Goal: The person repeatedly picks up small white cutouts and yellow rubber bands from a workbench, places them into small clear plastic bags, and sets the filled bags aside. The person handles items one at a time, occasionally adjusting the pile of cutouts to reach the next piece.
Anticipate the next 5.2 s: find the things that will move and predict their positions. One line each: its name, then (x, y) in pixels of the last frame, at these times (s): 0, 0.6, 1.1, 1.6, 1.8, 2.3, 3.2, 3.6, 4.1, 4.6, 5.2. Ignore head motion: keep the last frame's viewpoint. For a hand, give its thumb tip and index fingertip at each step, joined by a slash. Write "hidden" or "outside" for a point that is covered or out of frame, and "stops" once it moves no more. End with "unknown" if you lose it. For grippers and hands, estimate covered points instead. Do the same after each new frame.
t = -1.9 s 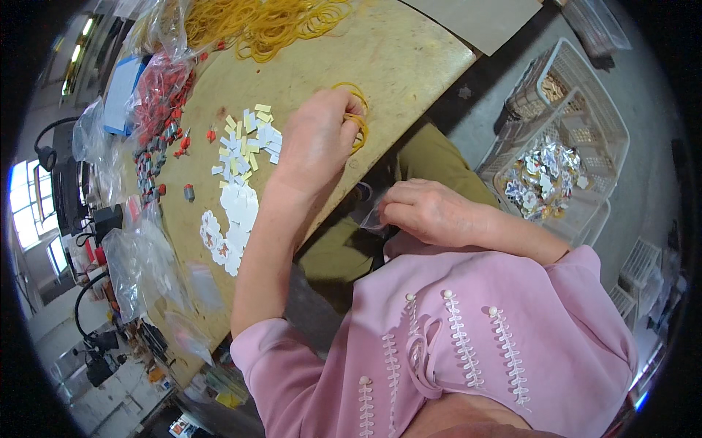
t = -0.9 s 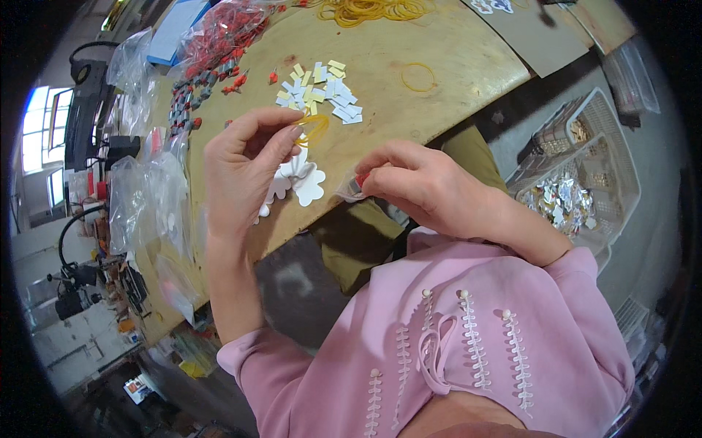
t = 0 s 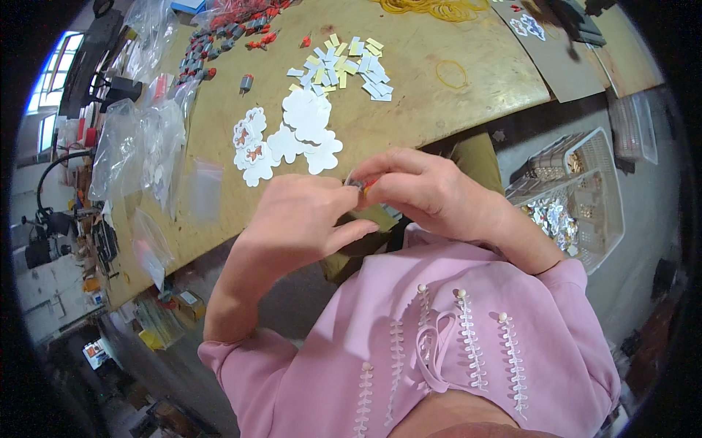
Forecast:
yellow rubber band: (359, 144) (365, 180) (369, 185) (379, 175) (390, 171) (395, 180) (535, 199) (506, 187) hidden hidden hidden
small clear zip bag with parts: (355, 185) (361, 180) (378, 180) (381, 180) (388, 176) (402, 181) (529, 199) (494, 189) (519, 202) hidden hidden
small clear zip bag: hidden hidden hidden hidden hidden hidden hidden hidden hidden (207, 177) (342, 199)
left hand: (359, 225)/(353, 205) (355, 202)/(349, 168) (358, 170)/(361, 165) (355, 166)/(357, 159) (369, 166)/(369, 161) (363, 179)/(365, 184) (379, 199)/(381, 200) (451, 217)/(453, 208) (431, 217)/(434, 217) (216, 189)/(208, 184) (325, 213)/(330, 202)
right hand: (384, 203)/(371, 201) (387, 182)/(381, 179) (390, 167)/(388, 161) (399, 152)/(394, 150) (402, 155)/(397, 154) (417, 144)/(408, 147) (514, 150)/(510, 155) (492, 120)/(496, 130) (509, 144)/(509, 162) (553, 188)/(556, 191) (367, 198)/(379, 208)

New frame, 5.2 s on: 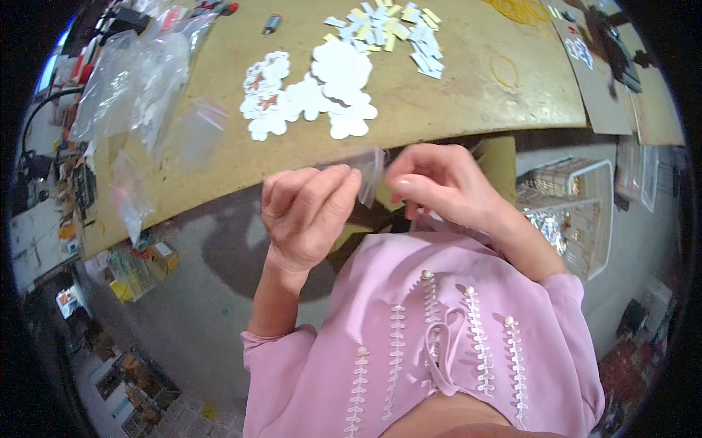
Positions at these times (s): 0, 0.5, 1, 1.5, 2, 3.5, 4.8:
small clear zip bag: (363, 173) (402, 214) (411, 201) (416, 187) (410, 202) (402, 184) (400, 194)
white flower-shaped cutout: (341, 66) (341, 66) (341, 66) (341, 66) (341, 66) (399, 183) hidden
left hand: (339, 185)/(351, 173) (387, 200)/(387, 190) (405, 183)/(401, 184) (404, 202)/(404, 197) (368, 150)/(370, 128) (386, 192)/(391, 182) (265, 111)/(261, 98)
right hand: (394, 177)/(401, 190) (405, 192)/(413, 207) (408, 180)/(421, 194) (423, 167)/(426, 180) (442, 207)/(428, 198) (421, 207)/(407, 194) (429, 205)/(419, 194)

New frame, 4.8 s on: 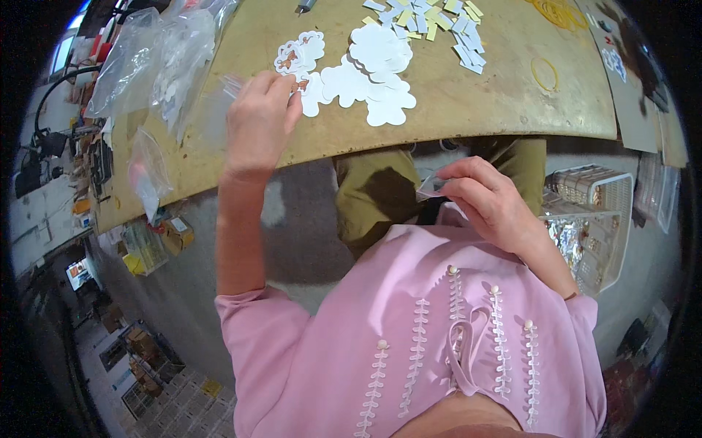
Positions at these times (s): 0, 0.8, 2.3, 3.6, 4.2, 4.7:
small clear zip bag: (430, 187) (428, 192) (423, 195) stops
white flower-shaped cutout: (306, 101) (319, 108) (334, 132) stops
small printed cutout: (296, 85) (301, 110) (317, 143) stops
left hand: (295, 93)/(291, 79) (309, 112)/(298, 95) (313, 156)/(312, 136) (315, 159)/(313, 140) (314, 159)/(312, 139) (300, 153)/(310, 139)
right hand: (458, 202)/(450, 190) (450, 206)/(445, 198) (445, 207)/(441, 198) stops

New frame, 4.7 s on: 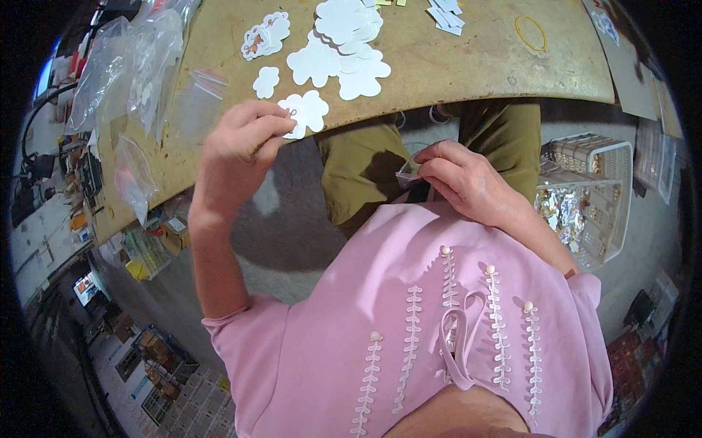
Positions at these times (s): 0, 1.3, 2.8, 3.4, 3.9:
small clear zip bag: (408, 171) (410, 167) (439, 150) (443, 146) (448, 134)
small white rectangular strip: hidden hidden (451, 29) (440, 34) (452, 45)
left hand: (278, 137)/(284, 121) (274, 123)/(280, 115) (421, 67)/(434, 52) (420, 36)/(421, 21) (440, 55)/(442, 42)
right hand: (430, 181)/(427, 174) (431, 178)/(427, 168) (457, 174)/(456, 158) (455, 184)/(458, 160) (468, 167)/(469, 146)

